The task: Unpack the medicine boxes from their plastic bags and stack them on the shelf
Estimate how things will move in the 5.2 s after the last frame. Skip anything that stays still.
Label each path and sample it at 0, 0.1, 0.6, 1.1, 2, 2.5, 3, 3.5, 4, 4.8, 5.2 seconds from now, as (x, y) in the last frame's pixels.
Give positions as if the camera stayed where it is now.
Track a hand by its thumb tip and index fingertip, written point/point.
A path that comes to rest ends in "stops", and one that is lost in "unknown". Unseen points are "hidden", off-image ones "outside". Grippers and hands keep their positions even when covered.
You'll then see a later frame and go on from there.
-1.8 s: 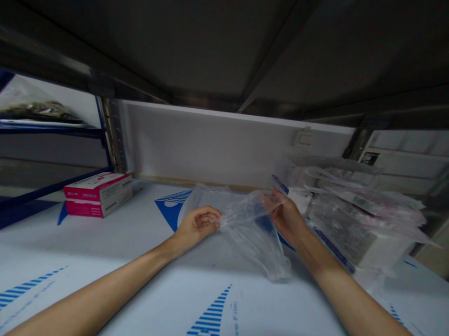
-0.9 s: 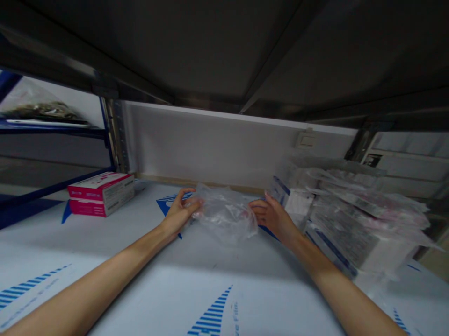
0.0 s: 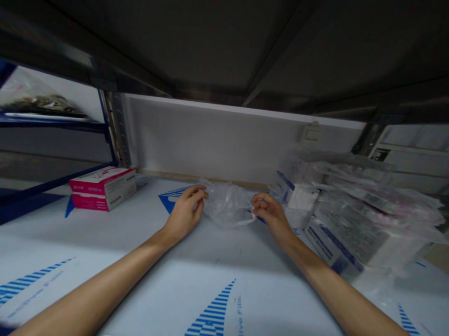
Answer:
clear plastic bag: (229, 204) (226, 200) (222, 207) (219, 222) (222, 183) (217, 197) (221, 200) (218, 209) (221, 205) (220, 205) (220, 201)
left hand: (202, 201)/(209, 201) (195, 197)/(201, 198) (195, 181)/(195, 176) (195, 184)/(193, 174) (204, 171)/(206, 170) (200, 194)/(203, 186) (213, 182)/(212, 179) (216, 194)/(212, 187) (216, 190)/(212, 185) (214, 217)/(220, 213) (217, 214)/(219, 213)
right hand: (251, 210)/(253, 204) (260, 205)/(261, 197) (255, 235)/(253, 228) (261, 193)/(261, 192) (246, 173)/(244, 168) (235, 200)/(234, 193) (233, 186)/(233, 181) (218, 194)/(226, 189) (230, 182)/(229, 180) (251, 214)/(245, 213) (250, 217)/(244, 214)

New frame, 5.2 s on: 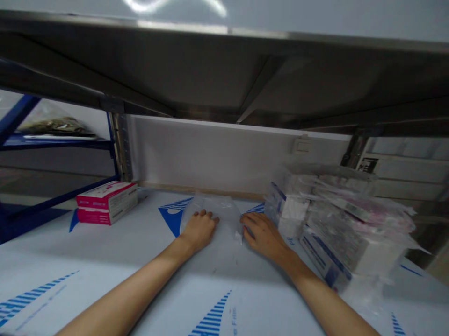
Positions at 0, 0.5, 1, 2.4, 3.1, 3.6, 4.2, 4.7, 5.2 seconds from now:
clear plastic bag: (353, 203) (353, 203) (353, 203) (245, 221) (243, 271) (245, 267) (250, 265) (250, 264) (253, 262)
light pink medicine box: (354, 207) (354, 207) (354, 207) (254, 227) (253, 272) (254, 270) (259, 266) (258, 267) (263, 270)
left hand: (214, 226)/(217, 225) (210, 228)/(209, 232) (205, 214)/(203, 210) (220, 213)/(227, 207) (245, 262)/(251, 263) (246, 250)/(258, 249) (250, 256)/(254, 254) (251, 250)/(251, 251) (250, 252)/(253, 246)
right hand: (246, 228)/(240, 226) (244, 229)/(237, 226) (239, 234)/(232, 225) (261, 215)/(254, 211) (252, 259)/(258, 260) (261, 254)/(263, 254) (260, 251)/(262, 254) (258, 251)/(261, 253) (261, 247)/(262, 246)

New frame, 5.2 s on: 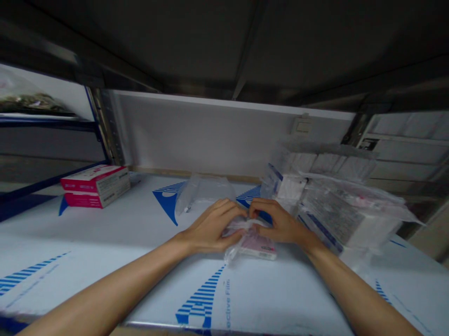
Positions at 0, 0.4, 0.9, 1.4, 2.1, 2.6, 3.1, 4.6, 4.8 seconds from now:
clear plastic bag: (248, 239) (250, 233) (254, 233) (249, 225) (246, 231) (243, 240) (244, 243) (238, 251) (236, 255)
light pink medicine box: (256, 245) (254, 240) (254, 240) (253, 236) (249, 239) (243, 237) (244, 236) (240, 232) (239, 230)
left hand: (244, 229)/(247, 223) (240, 217)/(243, 216) (245, 233)/(249, 229) (235, 210)/(235, 217) (242, 230)/(241, 221) (236, 223)/(233, 237) (224, 232)/(209, 244) (234, 257)/(239, 224) (235, 253)/(245, 219)
right hand: (256, 224)/(257, 223) (263, 216)/(263, 216) (262, 201)/(262, 202) (273, 192)/(274, 194) (254, 224)/(254, 227) (265, 244)/(271, 249) (258, 240)/(256, 237) (249, 244)/(254, 226) (246, 231)/(250, 226)

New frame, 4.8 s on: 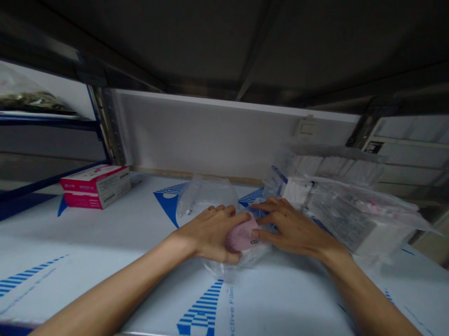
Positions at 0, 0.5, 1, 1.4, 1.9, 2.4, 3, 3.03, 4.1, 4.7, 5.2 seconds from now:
clear plastic bag: (239, 259) (246, 251) (248, 241) (246, 232) (246, 232) (246, 232) (246, 232) (246, 232) (258, 229) (267, 221) (266, 216)
light pink medicine box: (243, 234) (247, 223) (250, 212) (248, 191) (193, 193) (101, 169) (82, 170) (83, 170) (91, 168) stops
left hand: (239, 259)/(249, 223) (245, 248)/(249, 214) (235, 242)/(240, 187) (232, 200)/(230, 167) (189, 179)/(194, 173) (58, 167)/(75, 164) (62, 179)/(73, 169) (63, 180)/(74, 170) (232, 243)/(229, 228) (233, 245)/(244, 229) (230, 240)/(231, 242)
right hand: (250, 236)/(254, 230) (251, 214)/(250, 208) (263, 199)/(264, 191) (264, 197)/(275, 186) (200, 207)/(197, 182) (110, 179)/(120, 169) (79, 183)/(90, 172) (78, 184)/(90, 171) (244, 196)/(254, 189) (271, 181)/(274, 174) (282, 176)/(287, 163)

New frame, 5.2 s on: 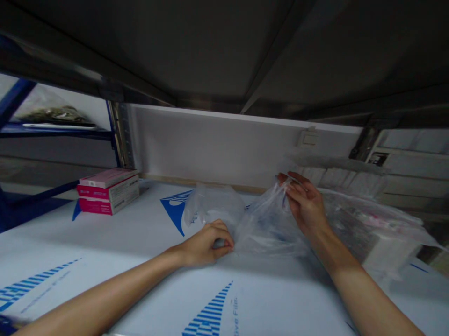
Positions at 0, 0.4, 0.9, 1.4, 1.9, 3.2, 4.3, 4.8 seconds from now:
clear plastic bag: (270, 227) (244, 232) (225, 220) (231, 219) (227, 210) (233, 221) (222, 203) (223, 207)
left hand: (235, 250)/(235, 252) (206, 191)/(206, 205) (197, 194)/(196, 190) (211, 208)/(213, 200) (208, 201)/(203, 194) (206, 197)/(199, 187) (202, 198)/(205, 194) (202, 198)/(204, 188)
right hand: (285, 187)/(289, 175) (281, 187)/(285, 185) (268, 199)/(273, 199) (239, 222)/(239, 214) (251, 211)/(252, 202) (252, 209)/(251, 190) (241, 194)/(241, 194) (241, 201)/(240, 190)

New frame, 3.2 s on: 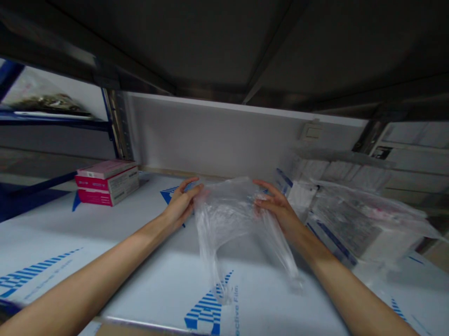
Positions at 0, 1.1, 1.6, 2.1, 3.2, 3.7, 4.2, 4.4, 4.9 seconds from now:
clear plastic bag: (233, 213) (223, 194) (222, 199) (214, 195) (219, 205) (213, 206) (219, 204) (218, 202) (222, 193)
left hand: (207, 188)/(200, 179) (203, 190)/(205, 187) (203, 190)/(205, 180) (196, 180)/(195, 172) (217, 183)/(217, 177) (214, 194)/(213, 187) (214, 191)/(215, 186) (218, 183)/(218, 178) (224, 205)/(235, 203)
right hand: (254, 201)/(253, 182) (242, 187)/(242, 187) (241, 193)/(241, 183) (235, 193)/(236, 187) (224, 180)/(227, 175) (214, 192)/(222, 185) (223, 186)/(228, 178) (230, 186)/(230, 181) (254, 210)/(248, 207)

